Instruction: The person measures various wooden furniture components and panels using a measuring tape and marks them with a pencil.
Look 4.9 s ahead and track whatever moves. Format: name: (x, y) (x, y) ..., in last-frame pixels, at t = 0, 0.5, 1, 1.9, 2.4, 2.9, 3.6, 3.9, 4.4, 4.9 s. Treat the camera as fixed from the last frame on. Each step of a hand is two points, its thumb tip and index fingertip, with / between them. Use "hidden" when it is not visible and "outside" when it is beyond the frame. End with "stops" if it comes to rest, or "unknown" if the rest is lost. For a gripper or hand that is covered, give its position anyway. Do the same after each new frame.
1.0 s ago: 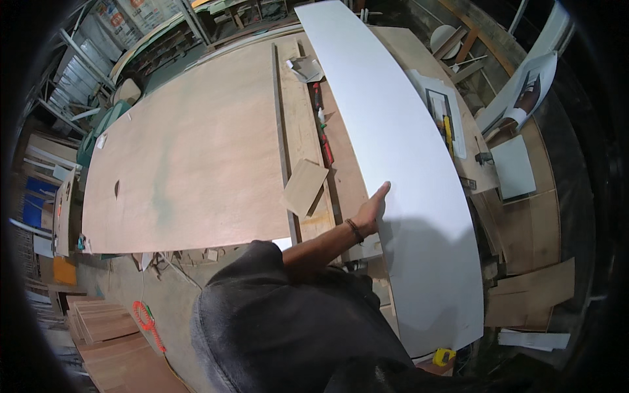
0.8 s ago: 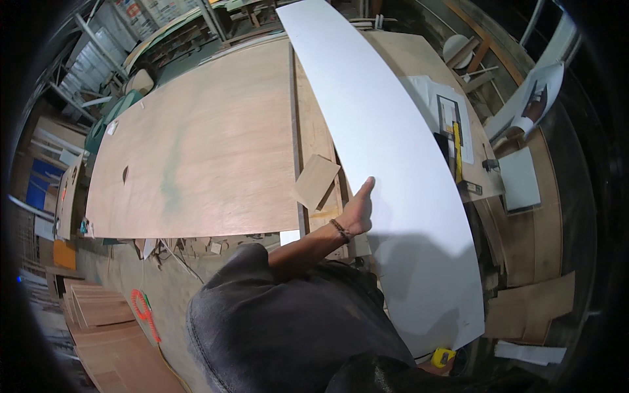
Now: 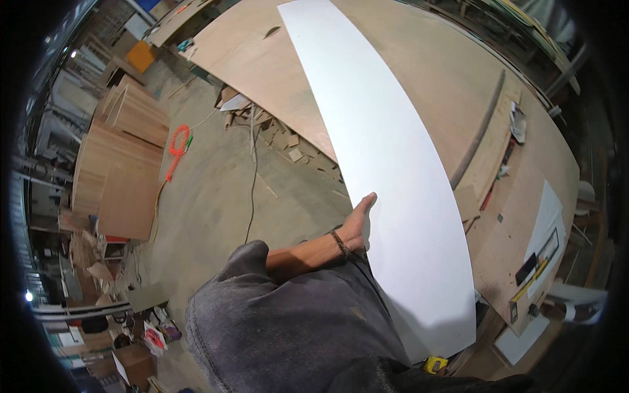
long white panel: (391, 167) (311, 163) (284, 123) (227, 73) (234, 65) stops
yellow tape measure: (435, 365) (405, 321) (364, 263) (283, 171) (297, 125) (331, 127) (342, 126) (348, 126) (339, 125) (344, 117)
left hand: (375, 194)/(379, 203) (300, 192)/(321, 196) (262, 140)/(274, 144) (212, 121)/(217, 131) (304, 111)/(312, 123) (345, 122)/(345, 128) (355, 125)/(349, 132) (359, 129)/(355, 135) (349, 129)/(346, 134) (347, 128)/(351, 120)

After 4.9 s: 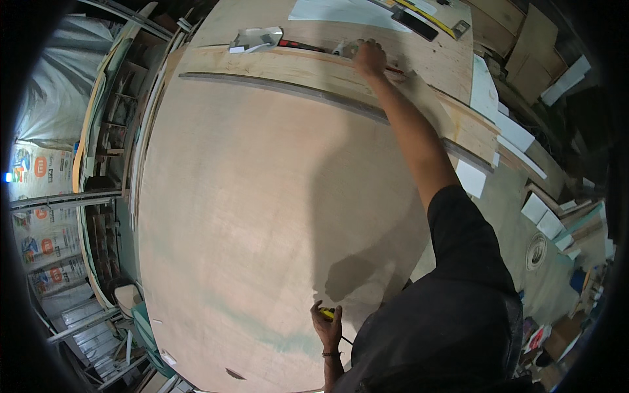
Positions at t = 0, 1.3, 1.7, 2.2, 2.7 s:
yellow tape measure: (326, 314) (317, 302) (318, 304) (320, 299) (332, 319)
small white plastic bottle: (348, 48) (331, 32) (329, 33) (323, 34) hidden
left hand: (339, 308)/(324, 303) (312, 296)/(292, 294) (314, 297)/(295, 296) (335, 295)/(307, 295) (344, 318)/(312, 309)
right hand: (354, 52)/(358, 44) (333, 24)/(337, 20) (334, 29)/(334, 24) (343, 66)/(346, 52) (333, 318)/(328, 307)

